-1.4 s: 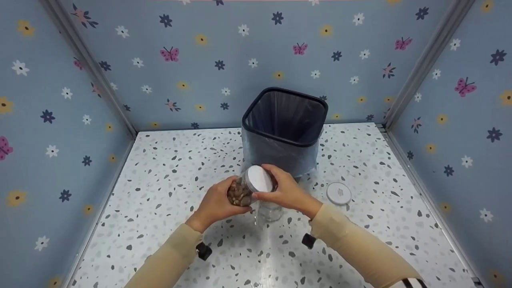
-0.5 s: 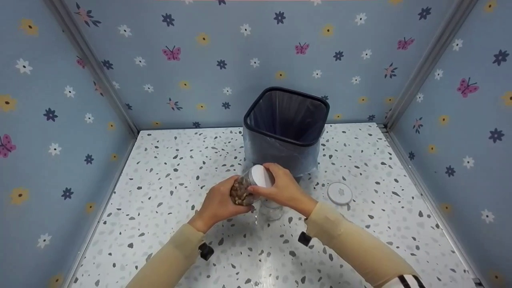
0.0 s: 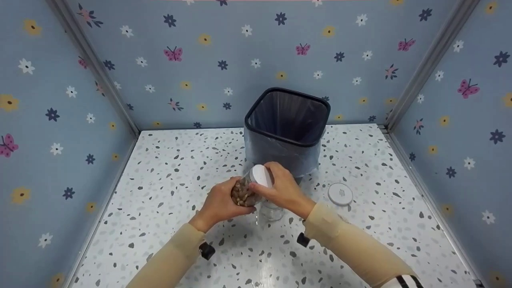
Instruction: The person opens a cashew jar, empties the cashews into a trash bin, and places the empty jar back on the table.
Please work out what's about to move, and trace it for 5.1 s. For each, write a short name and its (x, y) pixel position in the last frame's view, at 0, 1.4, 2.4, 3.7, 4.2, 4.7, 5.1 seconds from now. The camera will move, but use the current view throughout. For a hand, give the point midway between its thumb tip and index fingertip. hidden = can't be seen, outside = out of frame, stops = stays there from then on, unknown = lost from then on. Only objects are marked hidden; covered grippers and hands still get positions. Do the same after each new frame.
white round jar lid: (262, 177) (262, 180) (263, 189) (262, 180) (262, 182) (265, 189) (265, 190)
right hand: (251, 173) (250, 176) (251, 187) (256, 176) (255, 180) (258, 187) (259, 189)

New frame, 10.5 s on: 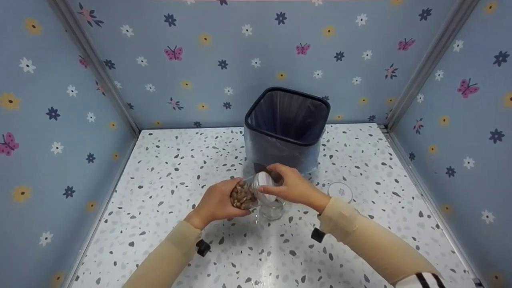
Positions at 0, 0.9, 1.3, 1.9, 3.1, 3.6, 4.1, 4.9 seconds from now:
white round jar lid: (266, 184) (267, 186) (267, 188) (266, 186) (266, 184) (270, 182) (276, 182) (287, 184)
right hand: (257, 176) (258, 182) (258, 186) (256, 183) (256, 181) (260, 179) (266, 180) (276, 181)

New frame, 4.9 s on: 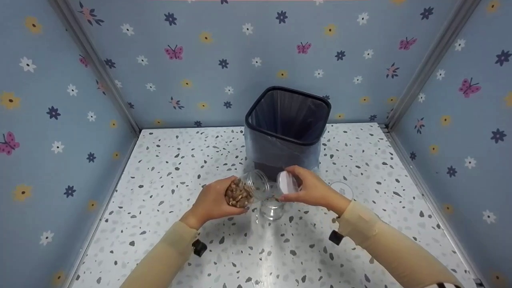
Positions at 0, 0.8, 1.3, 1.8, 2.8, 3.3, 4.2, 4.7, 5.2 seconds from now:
white round jar lid: (287, 184) (297, 185) (301, 188) (304, 193) (308, 197) (310, 201) (311, 206) stops
right hand: (277, 181) (286, 183) (290, 186) (293, 190) (298, 194) (300, 197) (302, 204) stops

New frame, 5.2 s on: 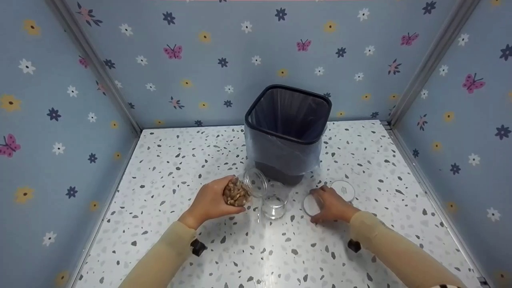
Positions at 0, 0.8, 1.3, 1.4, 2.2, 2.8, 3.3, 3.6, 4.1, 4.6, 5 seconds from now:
right hand: (304, 202) (310, 187) (314, 179) (315, 177) (319, 163) (324, 155) (326, 147) (329, 142) (327, 135) (324, 126) (321, 120)

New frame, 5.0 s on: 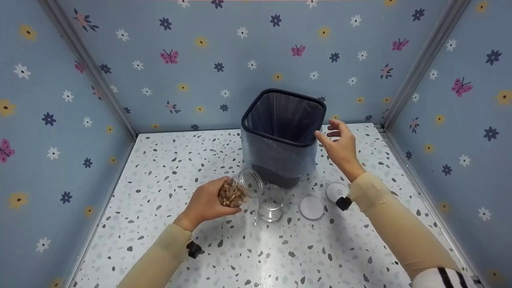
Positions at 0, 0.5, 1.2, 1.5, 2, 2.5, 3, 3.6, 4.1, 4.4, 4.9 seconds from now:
clear jar of cashews: (240, 189) (240, 188) (239, 188) (239, 187) (240, 180) (240, 170) (238, 160) (236, 148) (234, 137) (233, 130) (232, 124)
left hand: (232, 193) (232, 192) (232, 192) (232, 191) (232, 184) (232, 173) (230, 164) (228, 152) (227, 142) (226, 135) (225, 127)

